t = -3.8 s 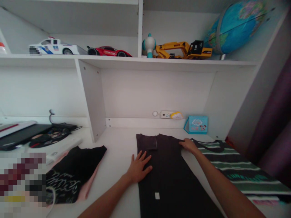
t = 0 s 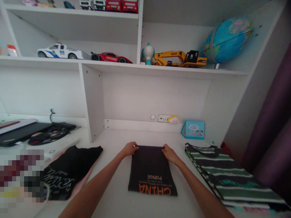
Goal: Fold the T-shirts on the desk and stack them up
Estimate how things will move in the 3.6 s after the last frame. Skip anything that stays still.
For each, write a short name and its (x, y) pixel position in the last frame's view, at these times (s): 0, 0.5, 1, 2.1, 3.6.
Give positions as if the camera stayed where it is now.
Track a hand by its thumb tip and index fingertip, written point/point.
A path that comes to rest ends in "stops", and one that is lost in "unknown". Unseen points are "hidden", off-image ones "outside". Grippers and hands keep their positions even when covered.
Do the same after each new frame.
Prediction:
dark grey printed T-shirt: (151, 170) (151, 170) (159, 135) (151, 185) (150, 188)
left hand: (138, 148)/(137, 149) (139, 149)/(138, 148) (140, 133)/(143, 129) (149, 172)/(149, 162) (133, 179)/(130, 166)
right hand: (163, 150)/(162, 149) (162, 152)/(163, 151) (177, 142)/(173, 136) (152, 214)/(144, 203) (163, 175)/(163, 171)

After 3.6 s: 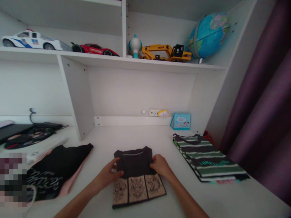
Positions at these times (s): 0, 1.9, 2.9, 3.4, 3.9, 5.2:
dark grey printed T-shirt: (137, 176) (199, 160) stops
black T-shirt with white lettering: (55, 170) (43, 175) (113, 158) (113, 154) (125, 116) (120, 155)
left hand: (123, 171)/(121, 160) (86, 156)/(84, 154) (114, 154)/(115, 149) (132, 136)/(133, 137) (129, 94)/(131, 93) (137, 92)/(141, 90)
right hand: (153, 165)/(153, 162) (189, 152)/(188, 146) (147, 161)/(148, 156) (143, 132)/(140, 131) (150, 63)/(157, 64) (132, 96)/(139, 100)

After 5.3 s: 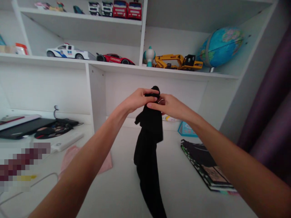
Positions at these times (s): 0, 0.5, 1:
black T-shirt with white lettering: (148, 145) (157, 119) (168, 141)
left hand: (156, 99)/(160, 95) (114, 92)/(118, 86) (108, 85)/(116, 85)
right hand: (150, 106)/(155, 105) (202, 84)/(198, 84) unknown

